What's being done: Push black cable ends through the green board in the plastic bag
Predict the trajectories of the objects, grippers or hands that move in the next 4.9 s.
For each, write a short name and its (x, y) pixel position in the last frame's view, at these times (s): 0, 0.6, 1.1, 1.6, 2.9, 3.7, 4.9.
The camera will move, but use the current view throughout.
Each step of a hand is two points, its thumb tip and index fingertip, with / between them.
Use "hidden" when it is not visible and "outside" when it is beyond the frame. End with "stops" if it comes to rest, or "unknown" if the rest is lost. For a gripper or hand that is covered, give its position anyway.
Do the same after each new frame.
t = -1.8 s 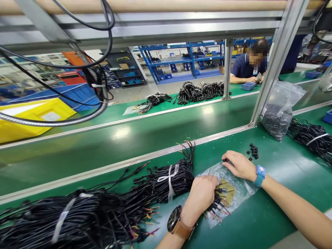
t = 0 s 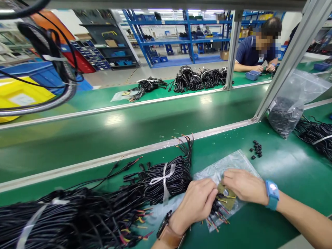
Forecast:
black cable with red and yellow wire tips: (215, 187) (213, 179) (213, 177) (213, 177) (215, 183) (215, 181) (214, 179)
small black plastic cap: (223, 180) (226, 168) (225, 168) (225, 168) (219, 181) (220, 180) (219, 179)
left hand: (216, 190)/(215, 198) (211, 180)/(213, 183) (211, 180)/(213, 183) (211, 180)/(213, 183) (215, 184)/(216, 190) (215, 182)/(215, 188) (214, 180)/(216, 184)
right hand: (225, 185)/(225, 189) (227, 168)/(223, 170) (227, 168)/(222, 170) (227, 168)/(222, 169) (219, 183)/(222, 188) (221, 183)/(219, 182) (219, 183)/(218, 180)

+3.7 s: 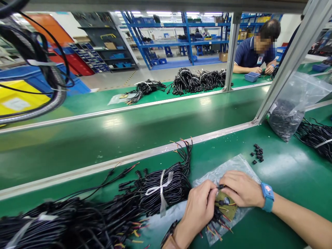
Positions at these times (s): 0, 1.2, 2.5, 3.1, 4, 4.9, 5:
right hand: (222, 191)/(220, 190) (219, 191)/(219, 187) (216, 192)/(218, 188) (214, 192)/(221, 193) (217, 190)/(218, 190) stops

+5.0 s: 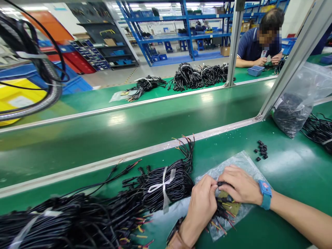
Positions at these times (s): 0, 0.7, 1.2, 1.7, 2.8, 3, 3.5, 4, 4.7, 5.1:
black cable with red and yellow wire tips: (215, 185) (215, 183) (215, 184) (215, 184) (217, 201) (217, 201) (217, 201) (217, 201) hidden hidden
small black plastic cap: (220, 183) (219, 183) (219, 183) (219, 184) (225, 201) (225, 201) (225, 201) (225, 201) hidden hidden
black cable with red and yellow wire tips: hidden hidden hidden hidden hidden hidden (204, 177) (215, 186) (217, 189) (216, 185)
small black plastic cap: hidden hidden hidden (245, 151) (233, 158) (232, 160) (233, 159) (232, 167) (229, 182) (227, 172)
left hand: (213, 184)/(216, 192) (214, 185)/(216, 190) (214, 186)/(215, 192) (214, 186)/(215, 192) (194, 173)/(198, 172) (192, 169)/(198, 170) (199, 175)/(200, 182) (213, 187)/(215, 193) (214, 189)/(217, 195) (213, 186)/(214, 192)
right hand: (220, 187)/(220, 187) (236, 161)/(235, 159) (255, 151)/(257, 153) (244, 152)/(244, 153) (233, 160)/(233, 162) (232, 162)/(232, 164) (233, 161)/(232, 162) (231, 170)/(230, 171) (227, 183)/(228, 185) (226, 174)/(223, 173)

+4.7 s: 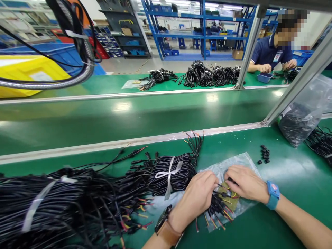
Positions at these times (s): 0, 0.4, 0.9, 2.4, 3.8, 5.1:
black cable with red and yellow wire tips: (217, 184) (216, 181) (217, 181) (216, 181) (218, 174) (220, 184)
small black plastic cap: (229, 180) (228, 170) (225, 175) (228, 172) (229, 169) (229, 181)
left hand: (214, 184)/(217, 189) (213, 181)/(214, 187) (213, 181)/(213, 188) (208, 181)/(211, 186) (214, 177)/(217, 179) (222, 186)/(224, 187)
right hand: (227, 180)/(228, 182) (227, 171)/(224, 170) (226, 177)/(222, 176) (229, 176)/(223, 171) (228, 172)/(226, 169) (227, 184)/(226, 187)

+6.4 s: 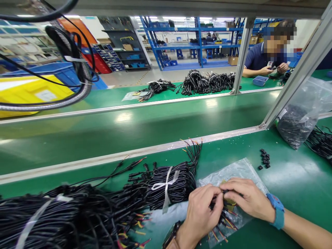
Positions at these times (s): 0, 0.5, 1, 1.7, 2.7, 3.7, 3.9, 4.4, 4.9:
left hand: (220, 194)/(221, 200) (220, 195)/(221, 200) (220, 194)/(222, 198) (215, 192)/(218, 195) (215, 190)/(217, 196) stops
right hand: (225, 195)/(216, 191) (226, 194)/(217, 191) (225, 196)/(216, 191) (227, 188)/(223, 187) (225, 193)/(221, 192) (223, 191)/(224, 193) (221, 193)/(225, 196) (221, 191)/(223, 187) (221, 192)/(223, 194)

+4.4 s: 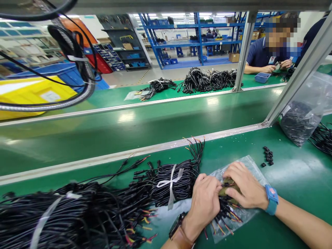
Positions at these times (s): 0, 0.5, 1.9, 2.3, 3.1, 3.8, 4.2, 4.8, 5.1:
black cable with red and yellow wire tips: (222, 185) (220, 187) (219, 184) (219, 186) (218, 183) (218, 186) (218, 183) (215, 195) (218, 195)
small black plastic cap: (227, 184) (224, 186) (225, 184) (223, 185) (223, 182) (222, 185) (222, 182) (228, 196) (228, 196)
left hand: (217, 185)/(220, 194) (217, 185)/(219, 196) (216, 184)/(220, 190) (215, 184)/(218, 194) (216, 184)/(221, 187) (214, 183)/(218, 192) (214, 183)/(219, 190) (214, 196)/(221, 188) (208, 179)/(206, 176)
right hand: (224, 188)/(226, 184) (225, 189)/(226, 191) (226, 186)/(225, 186) (224, 188)/(225, 192) (224, 185)/(224, 185) (222, 188)/(225, 192) (222, 190)/(225, 185) (260, 153)/(262, 154) (264, 152)/(264, 153)

